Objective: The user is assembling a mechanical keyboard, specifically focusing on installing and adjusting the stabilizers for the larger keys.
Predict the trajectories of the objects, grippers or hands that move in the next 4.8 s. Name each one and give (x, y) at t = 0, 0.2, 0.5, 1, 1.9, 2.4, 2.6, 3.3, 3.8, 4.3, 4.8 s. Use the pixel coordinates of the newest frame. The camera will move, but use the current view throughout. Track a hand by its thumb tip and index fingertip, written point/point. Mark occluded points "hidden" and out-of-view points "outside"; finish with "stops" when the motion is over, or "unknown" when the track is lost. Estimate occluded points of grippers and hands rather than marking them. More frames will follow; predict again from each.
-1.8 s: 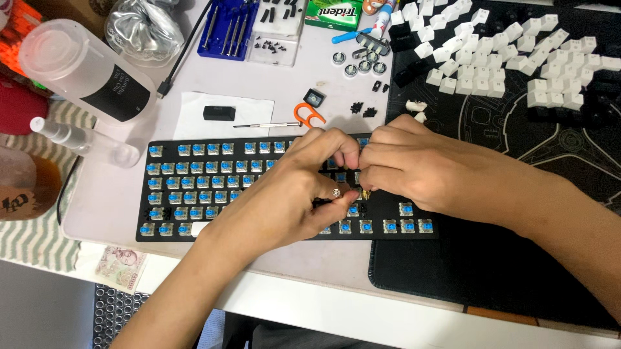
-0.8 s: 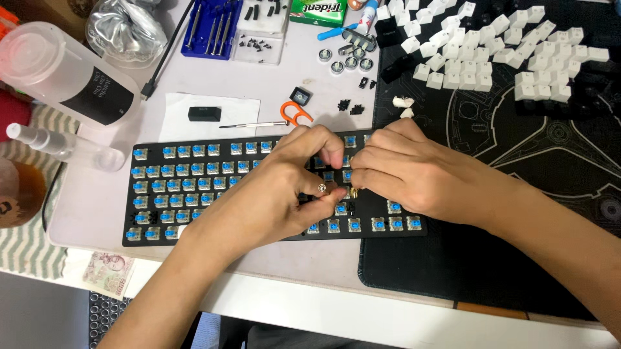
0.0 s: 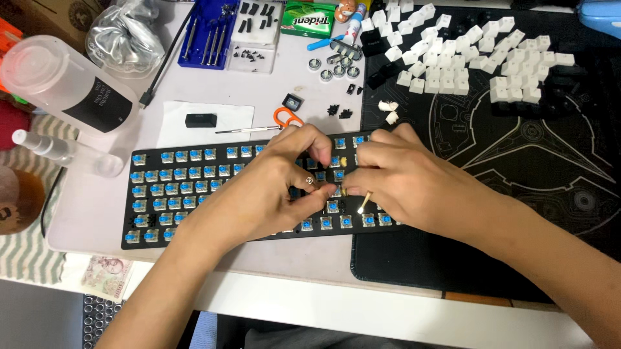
small silver precision screwdriver: (310, 181) (309, 183) (308, 183) (308, 185) (292, 189) (284, 191) (285, 191) (288, 190) (289, 188) stops
metal tweezers: (365, 202) (357, 198) (345, 199) (346, 196) (321, 209) (346, 181) (363, 175) (344, 187) hidden hidden hidden
left hand: (338, 194)/(325, 207) (337, 195)/(329, 209) (337, 195)/(322, 210) (336, 193)/(312, 213) (315, 194)/(307, 195) (327, 200)/(303, 207) (324, 204)/(313, 205) (326, 202)/(310, 203) (327, 201)/(299, 201) (327, 202)/(304, 206) (328, 202)/(305, 204)
right hand: (354, 189)/(353, 191) (345, 196)/(356, 197) (347, 187)/(371, 198) (349, 186)/(365, 193) (288, 201)/(318, 207) (333, 213)/(306, 171) (380, 172)/(360, 169) (355, 175)/(342, 173) (343, 178)/(367, 178) (344, 176)/(381, 183) (346, 190)/(377, 190)

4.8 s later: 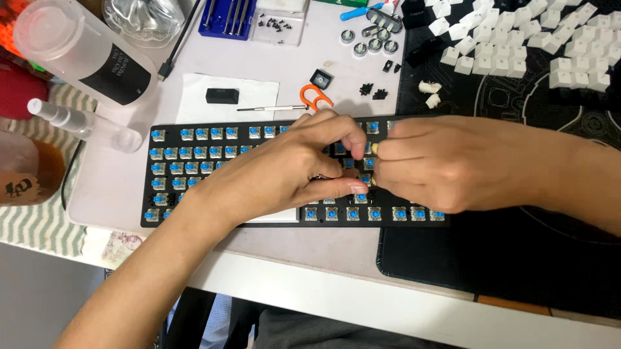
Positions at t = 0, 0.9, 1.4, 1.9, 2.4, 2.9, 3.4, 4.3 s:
left hand: (360, 194)/(332, 193) (358, 203)/(340, 195) (358, 200)/(338, 198) (361, 202)/(336, 199) (360, 204)/(336, 201) (356, 199)/(349, 195) (358, 203)/(353, 195) (357, 180)/(333, 190)
right hand: (381, 182)/(414, 183) (381, 187)/(388, 182) (383, 188)/(416, 194) (382, 183)/(390, 186) (396, 188)/(382, 180) (399, 167)/(373, 172) (374, 182)/(389, 181) (380, 172)/(392, 179)

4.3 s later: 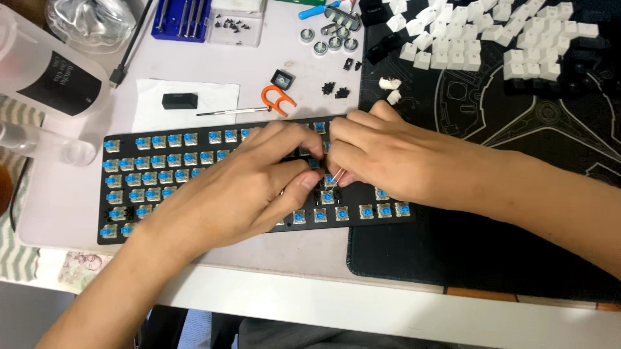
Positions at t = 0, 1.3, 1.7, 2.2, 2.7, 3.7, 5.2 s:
small silver precision screwdriver: hidden hidden (273, 174) (271, 175) (276, 187) (286, 179) (269, 172)
metal tweezers: (337, 177) (341, 181) (341, 181) (341, 181) (340, 182) (340, 182) (351, 193)
left hand: (315, 182)/(296, 193) (301, 177)/(306, 175) (299, 181)/(307, 170) (294, 196)/(288, 178) (299, 208)/(294, 200) (312, 196)/(278, 181) (290, 193)/(277, 184)

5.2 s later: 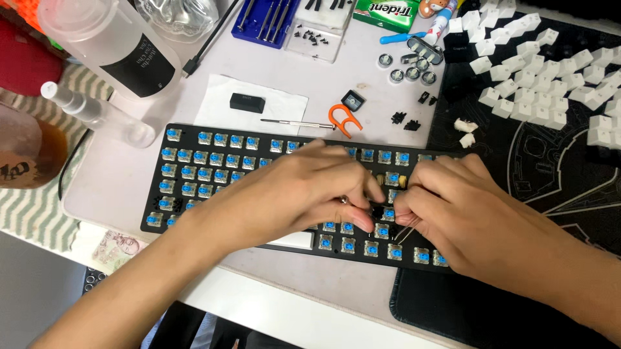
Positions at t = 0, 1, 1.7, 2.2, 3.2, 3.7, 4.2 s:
left hand: (366, 228)/(351, 214) (369, 229)/(360, 218) (380, 233)/(363, 217) (377, 232)/(367, 221) (372, 231)/(366, 227) (370, 233)/(364, 225) (379, 226)/(357, 210)

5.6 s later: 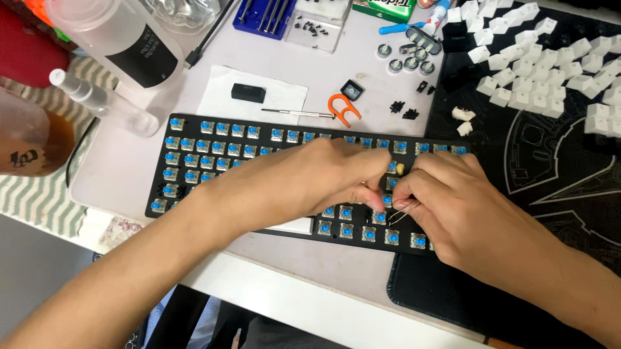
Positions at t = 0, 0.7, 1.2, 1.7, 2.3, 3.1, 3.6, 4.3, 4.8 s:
small silver precision screwdriver: (364, 183) (372, 170) (375, 163) (369, 160) (377, 161) (376, 161) (368, 156) (356, 158) (277, 191)
left hand: (384, 199)/(372, 189) (386, 203)/(378, 195) (389, 193)/(371, 182) (385, 193)/(369, 184) (390, 193)/(376, 183) (389, 193)/(376, 186) (382, 187)/(372, 179) (364, 166)/(365, 166) (301, 188)/(258, 206)

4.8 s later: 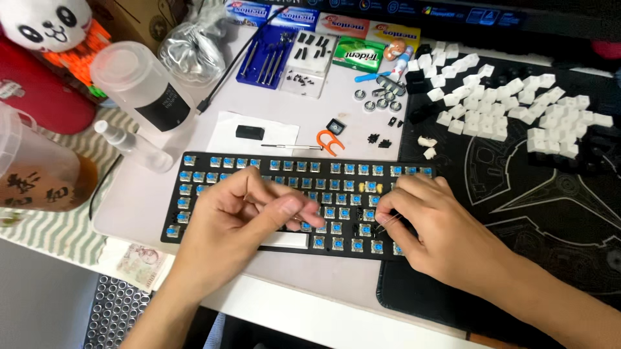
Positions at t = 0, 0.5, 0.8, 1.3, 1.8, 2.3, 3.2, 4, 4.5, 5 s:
small silver precision screwdriver: (277, 207) (326, 214) (348, 217) (353, 200) (350, 200) (348, 200) (344, 210) stops
left hand: (295, 203)/(262, 219) (342, 215)/(355, 196) (355, 222)/(368, 212) (355, 221)/(359, 217) (359, 221)/(358, 218) (358, 226)/(360, 221) (360, 226)/(361, 226) (361, 218)/(358, 224) (356, 220)/(355, 224) (360, 234)/(363, 221)

